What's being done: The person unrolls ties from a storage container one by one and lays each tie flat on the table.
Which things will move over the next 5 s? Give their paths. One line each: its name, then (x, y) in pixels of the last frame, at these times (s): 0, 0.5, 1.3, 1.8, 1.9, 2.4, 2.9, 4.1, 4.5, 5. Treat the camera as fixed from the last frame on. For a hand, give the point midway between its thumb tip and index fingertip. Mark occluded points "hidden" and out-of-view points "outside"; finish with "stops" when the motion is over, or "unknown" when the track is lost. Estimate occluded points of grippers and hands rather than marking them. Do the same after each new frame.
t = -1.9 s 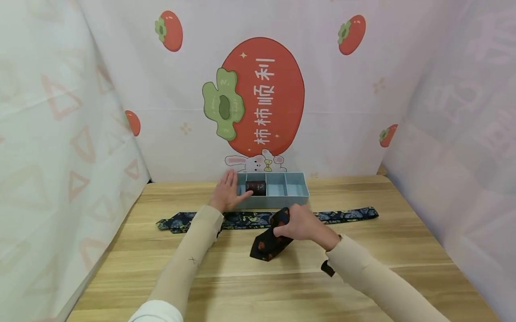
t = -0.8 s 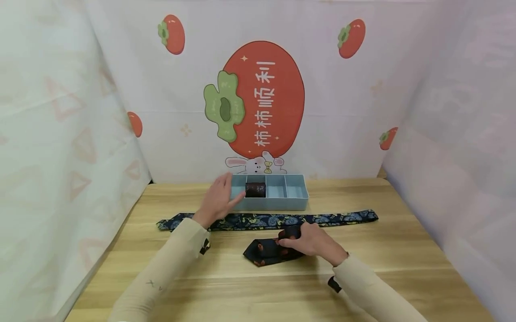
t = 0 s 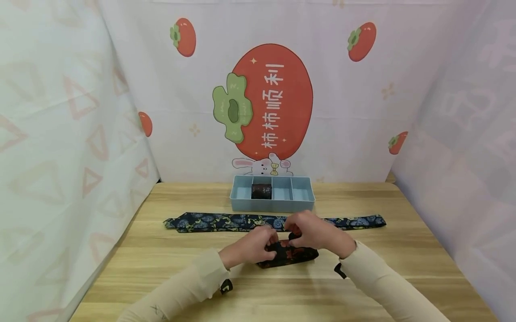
black tie with red flowers: (289, 251) (284, 253) (295, 249) (301, 248) (300, 248) (287, 249) (277, 251) (285, 249) stops
left hand: (277, 250) (278, 256) (278, 256) (278, 256) (277, 256) (265, 256) (254, 257) stops
right hand: (287, 240) (286, 246) (313, 240) (330, 243) (330, 242) (308, 242) (294, 248) (317, 242) (302, 245) (313, 243)

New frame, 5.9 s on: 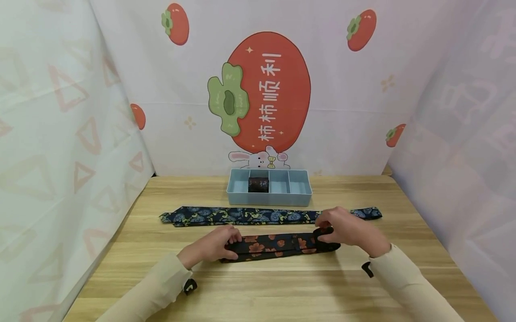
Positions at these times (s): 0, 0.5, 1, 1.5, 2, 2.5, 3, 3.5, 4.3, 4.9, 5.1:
left hand: (239, 252) (238, 252) (238, 252) (238, 252) (231, 251) (221, 250) stops
right hand: (317, 236) (309, 240) (326, 238) (346, 238) (336, 235) (321, 239) (340, 237) (342, 235) (347, 237) (349, 236) (341, 237)

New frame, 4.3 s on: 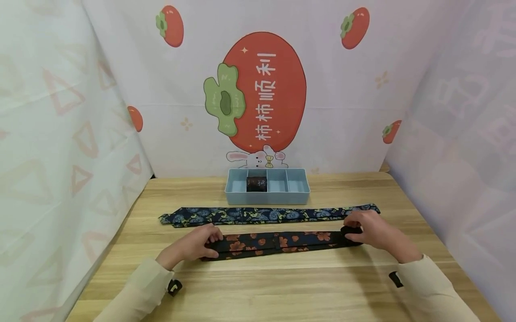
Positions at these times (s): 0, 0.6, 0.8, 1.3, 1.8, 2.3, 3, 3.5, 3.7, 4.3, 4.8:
left hand: (220, 250) (220, 250) (219, 250) (213, 250) (212, 250) (212, 250) (202, 251) stops
right hand: (346, 234) (348, 233) (340, 234) (344, 234) (360, 236) (348, 233) (355, 234) (364, 235) (357, 237) (371, 236) (376, 234)

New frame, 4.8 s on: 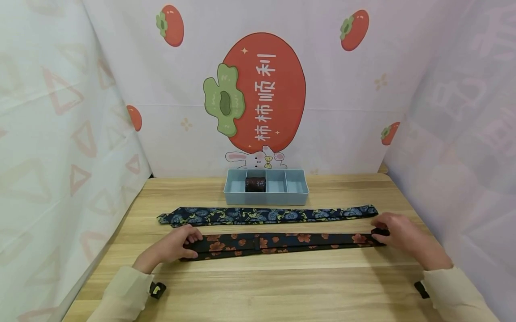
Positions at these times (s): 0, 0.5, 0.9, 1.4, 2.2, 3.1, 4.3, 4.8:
left hand: (200, 250) (199, 249) (199, 250) (194, 250) (183, 249) (218, 181) (241, 184) unknown
right hand: (374, 235) (383, 238) (401, 230) (400, 229) (395, 232) (302, 179) (253, 189) (252, 189)

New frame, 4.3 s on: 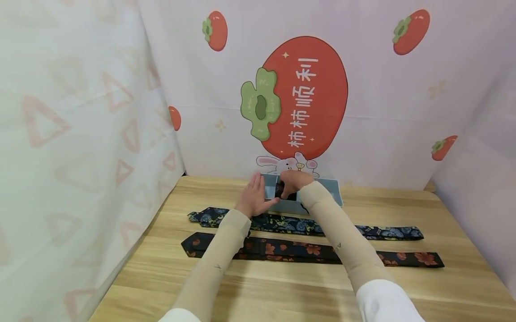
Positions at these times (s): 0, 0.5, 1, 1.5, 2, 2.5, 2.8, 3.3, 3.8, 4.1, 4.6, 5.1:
dark brown tie with small blue flowers: (284, 191) (284, 193) (284, 193) (284, 191) (289, 178) (298, 173) (305, 193) (303, 239) (290, 276) (285, 286) (286, 290) (291, 290)
right hand: (282, 195) (282, 195) (285, 195) (283, 193) (286, 173) (298, 164) (308, 183) (307, 234) (298, 272) (296, 280) (304, 287) (316, 279)

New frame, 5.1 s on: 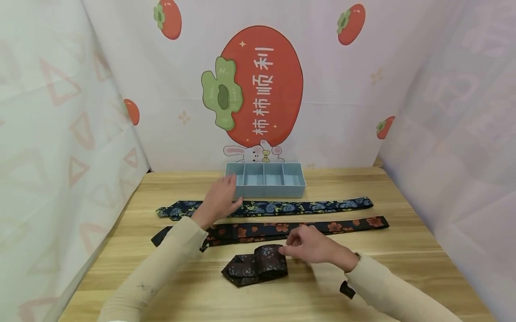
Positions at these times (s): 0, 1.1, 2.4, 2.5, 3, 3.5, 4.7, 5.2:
dark brown tie with small blue flowers: (260, 266) (260, 275) (271, 265) (273, 265) (278, 264) (274, 265) (281, 264) (285, 263)
left hand: (239, 189) (249, 273) (251, 269) stops
right hand: (282, 252) (247, 266) (293, 258) (297, 258) (310, 258) (291, 261) (312, 257) (327, 255)

